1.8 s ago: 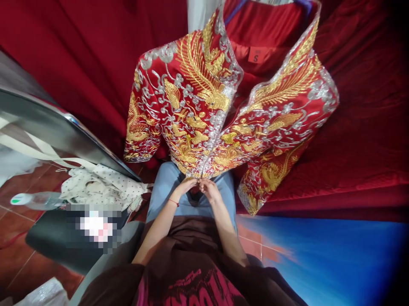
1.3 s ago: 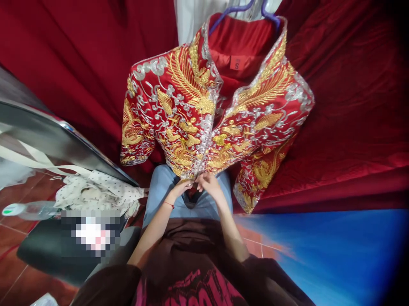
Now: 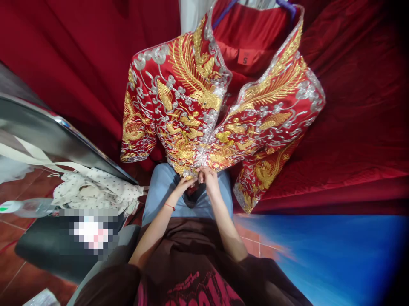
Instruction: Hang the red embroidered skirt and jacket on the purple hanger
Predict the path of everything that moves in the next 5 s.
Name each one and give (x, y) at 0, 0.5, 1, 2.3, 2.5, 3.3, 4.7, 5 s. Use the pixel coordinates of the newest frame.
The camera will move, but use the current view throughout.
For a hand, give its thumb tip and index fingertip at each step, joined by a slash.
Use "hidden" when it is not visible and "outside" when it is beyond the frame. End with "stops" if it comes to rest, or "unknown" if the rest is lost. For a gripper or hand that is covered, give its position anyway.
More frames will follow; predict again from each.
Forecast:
red and gold embroidered jacket: (216, 117) (214, 117) (212, 119) (214, 123) (212, 121) (217, 127) (216, 119) (215, 121)
left hand: (198, 179)/(196, 181) (197, 174)/(198, 172) (199, 168)/(196, 172) (210, 144)/(209, 148) (211, 144)/(210, 150) (212, 65)/(214, 8) (199, 21)/outside (169, 50)/(166, 54)
right hand: (201, 166)/(197, 172) (197, 171)/(194, 176) (205, 154)/(199, 160) (228, 111)/(214, 125) (231, 99)/(214, 114) (275, 75)/(289, 40) (306, 46)/(310, 12) (292, 81)/(294, 88)

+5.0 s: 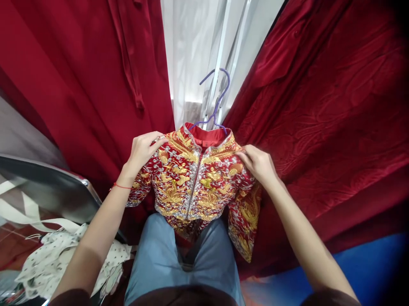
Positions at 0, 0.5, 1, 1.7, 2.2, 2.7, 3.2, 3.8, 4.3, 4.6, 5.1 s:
left hand: (166, 140)/(164, 139) (155, 139)/(154, 139) (145, 143)/(145, 146) (180, 137)/(163, 144) (172, 134)/(162, 147) (173, 135)/(165, 146) (209, 146)/(192, 132) (207, 143)/(191, 133) (203, 142)/(188, 132) stops
right hand: (236, 155)/(242, 156) (244, 154)/(241, 156) (249, 154)/(247, 159) (233, 146)/(240, 156) (237, 145)/(244, 160) (238, 146)/(241, 156) (202, 162)/(201, 168) (199, 159)/(199, 167) (199, 159)/(196, 167) (201, 158)/(196, 164) (198, 174)/(194, 182)

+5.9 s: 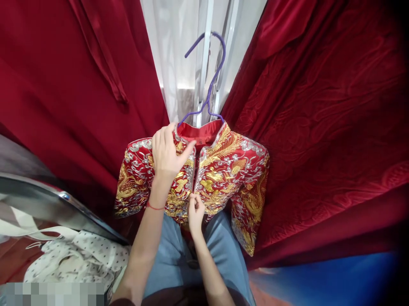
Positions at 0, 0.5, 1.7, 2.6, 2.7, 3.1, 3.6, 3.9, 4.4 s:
red and gold embroidered jacket: (195, 177) (194, 169) (203, 173) (210, 172) (210, 173) (210, 173) (211, 179) (210, 182) (212, 194)
red embroidered skirt: (183, 229) (183, 229) (183, 229) (183, 229) (183, 229) (183, 229) (183, 229) (158, 192) (161, 191)
purple hanger: (207, 101) (207, 101) (207, 101) (207, 101) (207, 101) (207, 101) (207, 101) (200, 106) (198, 106)
left hand: (192, 144)/(175, 125) (186, 202)/(164, 195) (154, 170)/(137, 156) (148, 130)/(136, 127) (149, 129)/(133, 124) (138, 128)/(130, 119) (131, 144)/(132, 156) (152, 139)/(155, 138) (168, 130)/(168, 138)
right hand: (191, 196)/(189, 204) (185, 216)/(185, 222) (219, 132)/(222, 121) (213, 138)/(216, 139) (214, 138)/(216, 140) (218, 140)/(223, 146) (222, 140)/(229, 144) (217, 138)/(222, 142) (215, 141)/(228, 150)

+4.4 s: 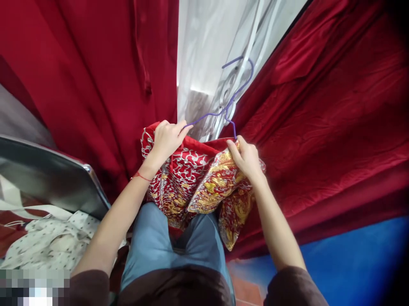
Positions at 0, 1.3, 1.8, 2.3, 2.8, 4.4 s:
red and gold embroidered jacket: (220, 185) outside outside outside outside (179, 228)
red embroidered skirt: (180, 177) (228, 293) (204, 197) (200, 185) (204, 190) (144, 259)
purple hanger: (226, 110) (300, 190) (242, 131) (231, 115) (236, 121) hidden
right hand: (229, 142)/(237, 151) outside (237, 181)/(236, 173) (258, 152)/(257, 153) (257, 158)/(252, 153) (226, 169)/(230, 174)

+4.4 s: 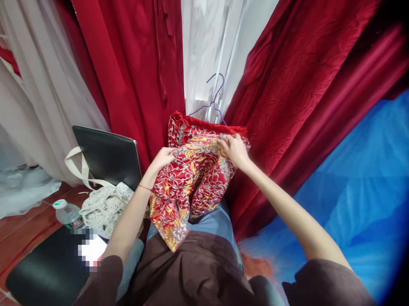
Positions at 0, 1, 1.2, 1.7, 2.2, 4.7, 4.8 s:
red and gold embroidered jacket: (189, 180) (208, 183) (212, 179) (186, 182) (121, 108) (118, 144) (118, 144)
red embroidered skirt: (208, 136) (208, 136) (208, 136) (208, 136) (208, 136) (213, 143) (214, 147)
right hand: (217, 138)/(222, 144) (214, 119)/(219, 120) (212, 117)/(218, 111) (191, 160)/(194, 160) (139, 100)/(133, 95) (184, 145)/(180, 142) (192, 139)/(188, 136)

